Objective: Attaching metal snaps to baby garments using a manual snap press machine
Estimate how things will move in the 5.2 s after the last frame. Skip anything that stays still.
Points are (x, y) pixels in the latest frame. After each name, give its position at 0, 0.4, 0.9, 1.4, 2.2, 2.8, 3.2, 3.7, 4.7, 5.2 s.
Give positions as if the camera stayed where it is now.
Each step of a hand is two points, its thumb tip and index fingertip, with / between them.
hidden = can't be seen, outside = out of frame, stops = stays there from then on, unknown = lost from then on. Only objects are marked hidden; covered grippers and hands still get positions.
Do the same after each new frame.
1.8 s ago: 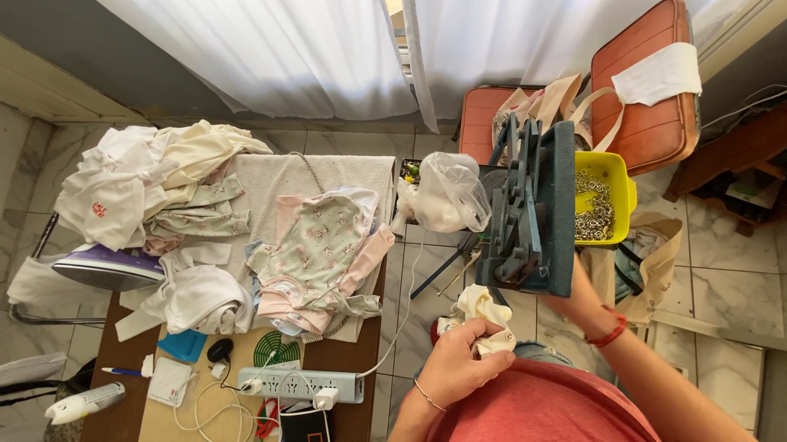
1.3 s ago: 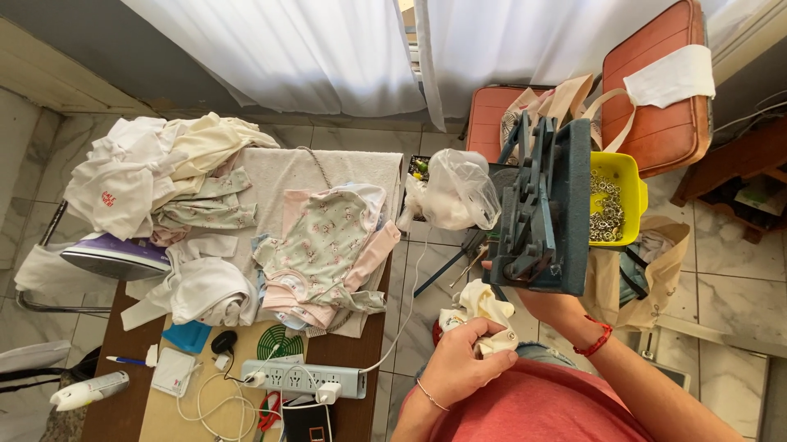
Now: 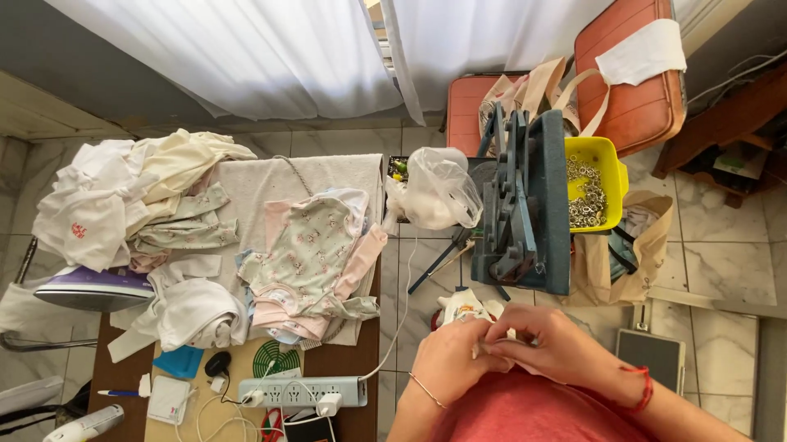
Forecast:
cream baby bodysuit with snaps: (470, 314) (498, 333) (495, 335) (492, 324) (498, 300) (478, 277) (450, 253) (448, 257) (501, 332) (498, 346)
left hand: (507, 363)/(487, 349) (518, 355)/(485, 354) (508, 343)/(501, 343) (510, 338)/(502, 341) (482, 277)/(481, 282) (478, 273)/(477, 277) (475, 275)/(476, 278) (476, 281)/(476, 281) (479, 375)/(472, 346) (496, 376)/(485, 367)
right hand: (490, 348)/(489, 346) (537, 361)/(527, 346) (533, 334)/(519, 350) (519, 352)/(541, 335) (505, 279)/(494, 267) (523, 274)/(508, 262) (516, 277)/(506, 266) (500, 271)/(491, 262) (509, 339)/(519, 349) (509, 342)/(526, 356)

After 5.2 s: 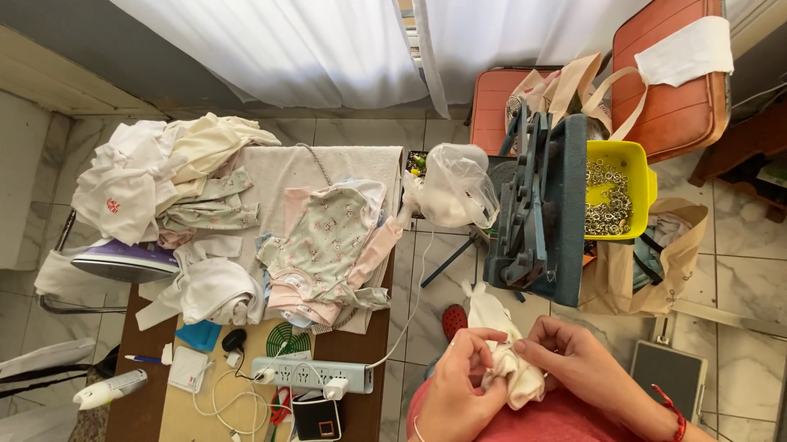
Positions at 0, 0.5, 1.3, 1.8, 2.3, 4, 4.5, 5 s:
cream baby bodysuit with snaps: (504, 347) (500, 342) (500, 335) (507, 340) (490, 349) (504, 333) (512, 336) (522, 342)
left hand: (499, 377)/(488, 367) (506, 396)/(502, 386) (533, 385)/(499, 381) (523, 384)/(508, 393) (512, 396)/(501, 401) (494, 359)/(498, 369) unknown
right hand: (516, 344)/(532, 359) (513, 350)/(539, 364) (509, 342)/(532, 354) (579, 190)/(578, 191) (574, 193)/(583, 203) (610, 209)/(613, 204) (598, 218)/(605, 214) (619, 208)/(616, 209)

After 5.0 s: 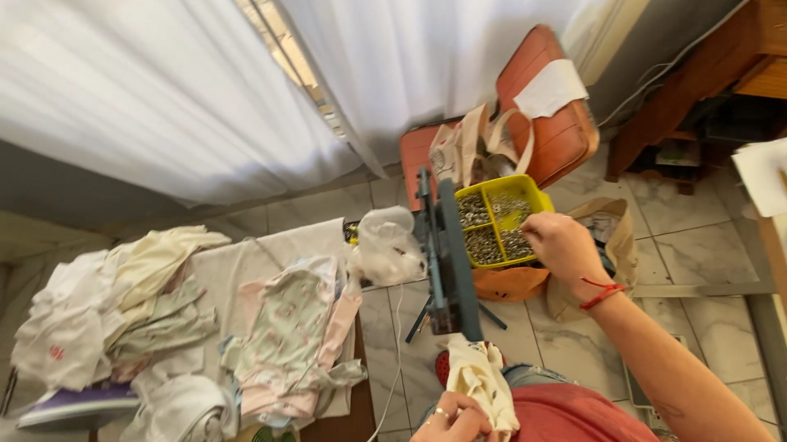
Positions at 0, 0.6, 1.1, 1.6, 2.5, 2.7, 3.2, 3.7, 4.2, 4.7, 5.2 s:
cream baby bodysuit with snaps: (478, 381) (471, 386) (463, 391) (462, 396) (478, 409) (456, 398) (460, 404) (462, 397) (464, 397) (462, 415) (470, 370)
left hand: (498, 412)/outside (483, 441)/outside outside outside outside outside outside outside outside (408, 380)/(411, 356) (441, 340)/(440, 338)
right hand: (527, 235)/(525, 235) (512, 254)/(503, 249) (454, 315)/(447, 308) (481, 318)/(490, 324) (484, 396)/(483, 396) (486, 351)/(478, 354) (475, 398)/(457, 377) (486, 336)/(494, 338) (464, 343)/(453, 346) (439, 375)/(438, 383) (455, 340)/(455, 331)

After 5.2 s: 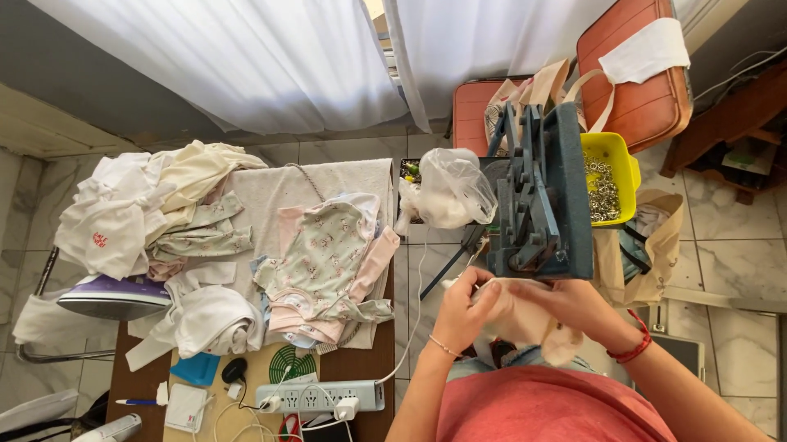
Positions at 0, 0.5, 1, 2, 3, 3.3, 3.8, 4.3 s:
cream baby bodysuit with snaps: (521, 319) (517, 296) (462, 246) (523, 318) (527, 325) (532, 330) (535, 321) (538, 322)
left hand: (497, 284)/(494, 283) (489, 268)/(486, 269) (488, 265)/(484, 267) (522, 312)/(513, 312) (515, 325)/(508, 335) (520, 326)/(513, 331) (525, 328)/(518, 333) (526, 328)/(519, 332)
right hand: (511, 287)/(509, 280) (518, 268)/(509, 262) (526, 278)/(507, 272) (567, 226)/(571, 235) (525, 271)/(524, 267) (525, 263)/(507, 255) (579, 205)/(581, 195) (591, 198)/(587, 200)

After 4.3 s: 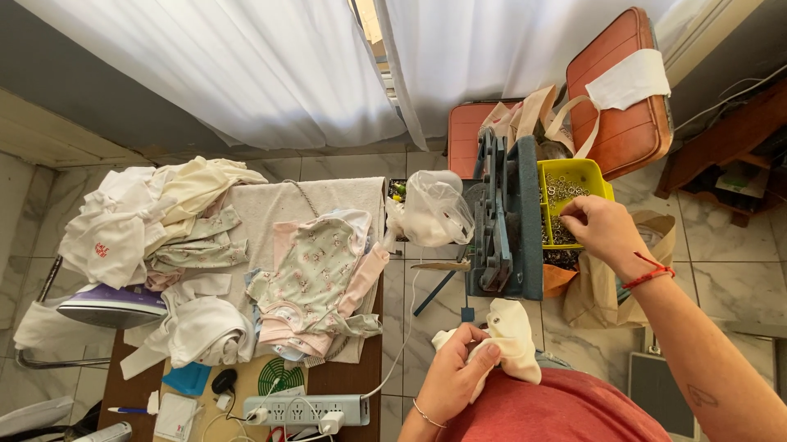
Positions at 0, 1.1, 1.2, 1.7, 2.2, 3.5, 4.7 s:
cream baby bodysuit with snaps: (508, 340) (499, 344) (499, 345) (498, 349) (498, 355) (510, 338) (456, 305)
left hand: (496, 346)/(491, 349) (489, 346)/(486, 351) (488, 346)/(485, 351) (487, 353)/(481, 353) (477, 367)/(467, 363) (490, 320)/(491, 324) (466, 292)/(464, 293)
right hand: (568, 221)/(565, 222) (512, 269)/(497, 270) (509, 273)/(490, 271) (524, 341)/(487, 335) (559, 376)/(551, 355) (498, 319)/(494, 315) (501, 291)/(506, 293)

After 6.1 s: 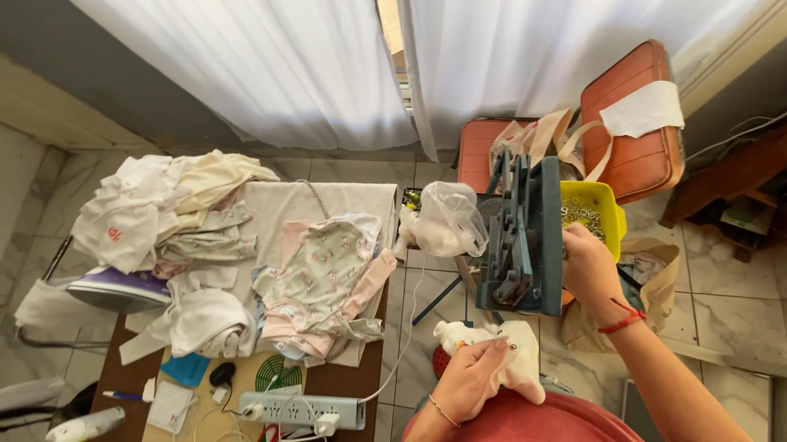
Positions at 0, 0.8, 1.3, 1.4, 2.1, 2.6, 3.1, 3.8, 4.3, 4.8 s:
cream baby bodysuit with snaps: (510, 355) (516, 360) (520, 355) (521, 356) (517, 356) (513, 356) (505, 357) (513, 363) (503, 374) (500, 368)
left hand: (503, 339)/(496, 367) (512, 347)/(504, 373) (520, 348)/(511, 373) (518, 348)/(508, 373) (517, 348)/(504, 374) (516, 348)/(502, 375) (516, 365)/(494, 383) (520, 401)/(504, 385) (489, 411)/(477, 396) (478, 406)/(459, 378)
right hand: (548, 255)/(546, 251) (527, 291)/(519, 285) (570, 236)/(569, 239) (573, 237)/(571, 239) (571, 239)/(569, 234) (550, 263)/(544, 257) (502, 298)/(482, 283) (539, 397)/(539, 386) (522, 397)/(520, 383) (535, 360)/(526, 357)

